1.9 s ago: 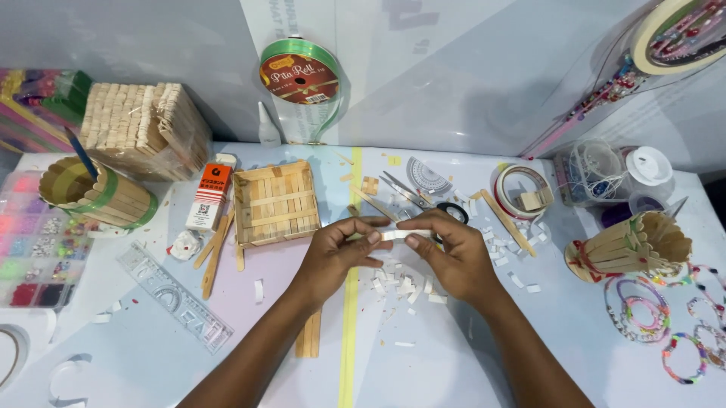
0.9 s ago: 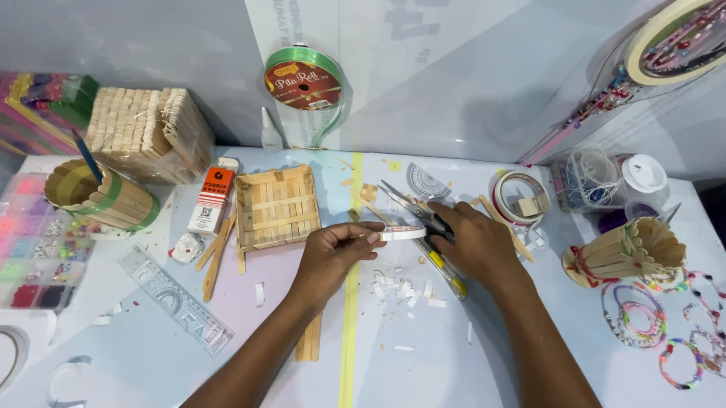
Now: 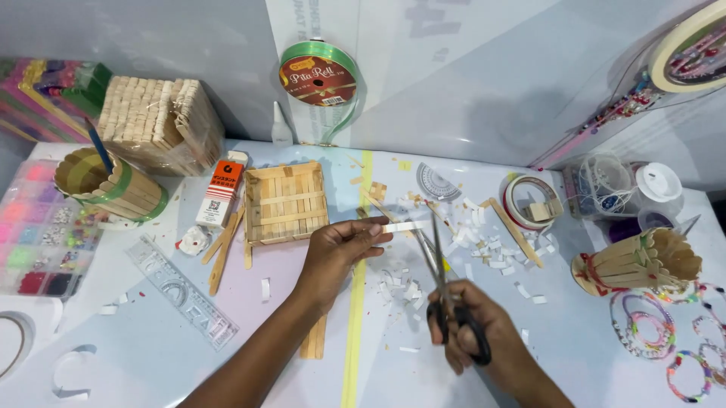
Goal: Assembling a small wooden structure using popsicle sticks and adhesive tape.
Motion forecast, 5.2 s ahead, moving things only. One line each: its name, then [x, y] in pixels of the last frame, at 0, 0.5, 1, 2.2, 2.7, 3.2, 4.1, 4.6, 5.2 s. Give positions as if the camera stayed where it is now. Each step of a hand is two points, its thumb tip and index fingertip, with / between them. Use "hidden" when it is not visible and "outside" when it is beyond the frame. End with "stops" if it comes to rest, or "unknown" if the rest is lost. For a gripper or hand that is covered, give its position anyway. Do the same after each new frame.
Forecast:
black-handled scissors: [445, 292] [416, 297] [401, 268] [403, 266] [401, 266] [422, 261] [472, 226] stops
thin white double-sided tape roll: [403, 227] [408, 229] [413, 233] [414, 233] [414, 232] [412, 224] [394, 211] [406, 232] [453, 198]
left hand: [379, 230]/[385, 229] [381, 233]/[385, 231] [386, 236]/[389, 238] [387, 236]/[389, 238] [387, 236]/[391, 238] [383, 233]/[389, 233] [367, 220]/[374, 224] [375, 228]/[381, 232] [380, 227]/[385, 223]
right hand: [458, 330]/[432, 301] [422, 321]/[406, 305] [405, 292]/[391, 278] [401, 289]/[391, 274] [400, 289]/[391, 271] [432, 281]/[403, 268] [469, 254]/[479, 230] [424, 246]/[413, 232] [425, 234]/[421, 222]

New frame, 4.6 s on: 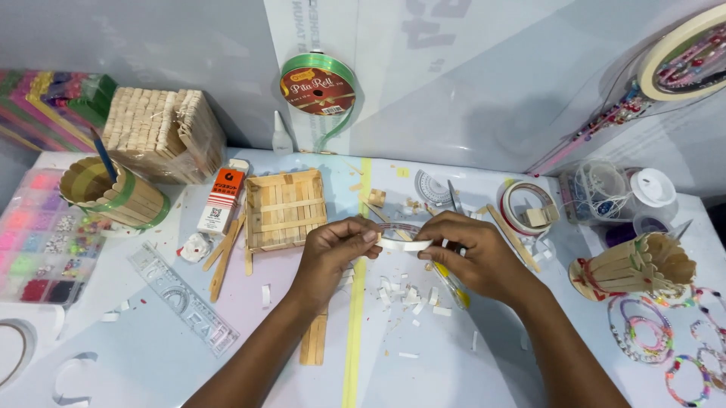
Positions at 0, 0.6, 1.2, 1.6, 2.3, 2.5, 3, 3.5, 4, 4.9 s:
thin white double-sided tape roll: [404, 237] [451, 204] stops
yellow utility knife: [442, 271] [442, 271] [442, 271] [442, 271] [427, 248] [431, 232] [415, 254] [416, 259] [418, 259] [423, 259]
small wooden stick piece with white tape: [379, 238] [382, 232] [396, 253] [399, 268] [379, 230] [380, 232] [385, 237] [388, 241] [391, 242] [394, 244]
left hand: [374, 234]/[379, 237] [379, 233]/[384, 228] [393, 249]/[391, 247] [397, 264]/[403, 265] [379, 239]/[377, 229] [381, 241]/[381, 232] [389, 246]/[388, 237] [390, 249]/[391, 244] [392, 252]/[392, 246] [395, 253]/[396, 252]
right hand: [422, 251]/[411, 237] [423, 239]/[419, 228] [405, 248]/[401, 255] [412, 260]/[402, 268] [424, 256]/[429, 245] [432, 247]/[430, 231] [401, 258]/[394, 232] [401, 259]/[397, 234] stops

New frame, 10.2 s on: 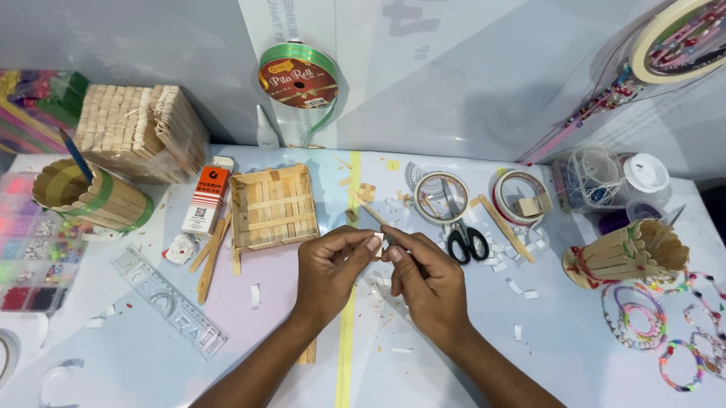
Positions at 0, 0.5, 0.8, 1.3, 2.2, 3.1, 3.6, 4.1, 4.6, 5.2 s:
small wooden stick piece with white tape: [379, 236] [379, 235] [378, 235] [377, 237] [379, 237] [366, 227] [382, 245] [367, 241] [383, 240] [382, 240]
left hand: [376, 243]/[382, 240] [377, 243]/[383, 239] [376, 242]/[381, 239] [376, 242]/[380, 239] [378, 242]/[385, 241] [367, 233]/[372, 225] [381, 244]/[387, 235] [366, 233]/[371, 225] [383, 247]/[383, 237] [383, 247]/[383, 239]
right hand: [394, 253]/[384, 228] [394, 252]/[384, 228] [393, 254]/[383, 228] [388, 259]/[384, 229] [392, 256]/[385, 227] [390, 258]/[393, 248] [390, 256]/[396, 246] [406, 247]/[403, 235] [398, 254]/[392, 244] [396, 256]/[392, 241]

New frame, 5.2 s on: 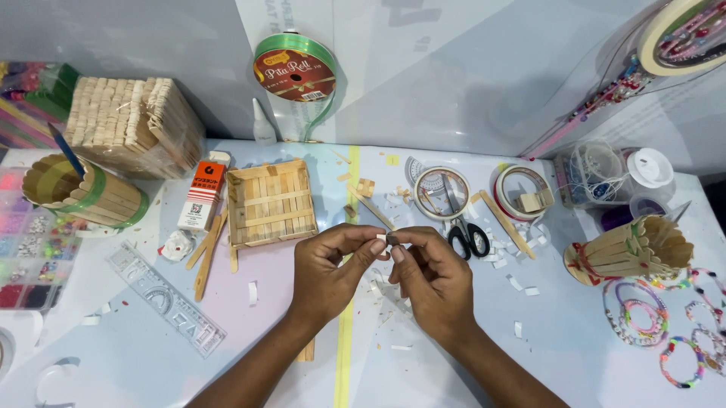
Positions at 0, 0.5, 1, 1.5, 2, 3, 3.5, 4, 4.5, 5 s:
yellow utility knife: [404, 250] [403, 251] [407, 260] [407, 260] [407, 260] [411, 273] stops

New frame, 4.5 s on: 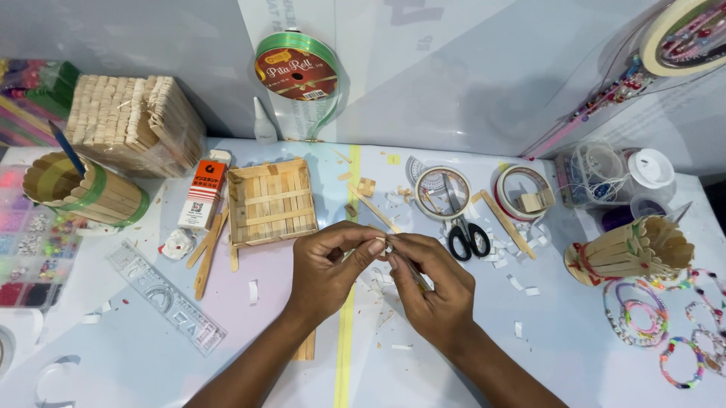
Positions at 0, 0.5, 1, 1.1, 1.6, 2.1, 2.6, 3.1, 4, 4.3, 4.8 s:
yellow utility knife: [413, 269] [415, 271] [413, 262] [413, 258] [413, 258] [413, 263] [419, 255] [421, 239] hidden hidden hidden
small wooden stick piece with white tape: [381, 239] [381, 237] [380, 233] [380, 233] [382, 234] [381, 235] [383, 238] [382, 241] [383, 246] [391, 236] [422, 221]
left hand: [383, 245]/[387, 239] [382, 243]/[385, 235] [381, 241]/[382, 227] [381, 241]/[382, 227] [382, 242]/[385, 229] [382, 242]/[380, 222] [383, 241]/[384, 240] [378, 242]/[379, 238] [376, 239]/[376, 238] [378, 242]/[379, 246] [386, 257]/[392, 260]
right hand: [394, 259]/[394, 241] [390, 257]/[390, 241] [394, 255]/[391, 236] [395, 254]/[393, 234] [393, 254]/[394, 233] [393, 254]/[391, 237] [401, 249]/[396, 234] [402, 236]/[403, 226] [390, 257]/[379, 250] [399, 248]/[388, 246] [423, 227]/[416, 223]

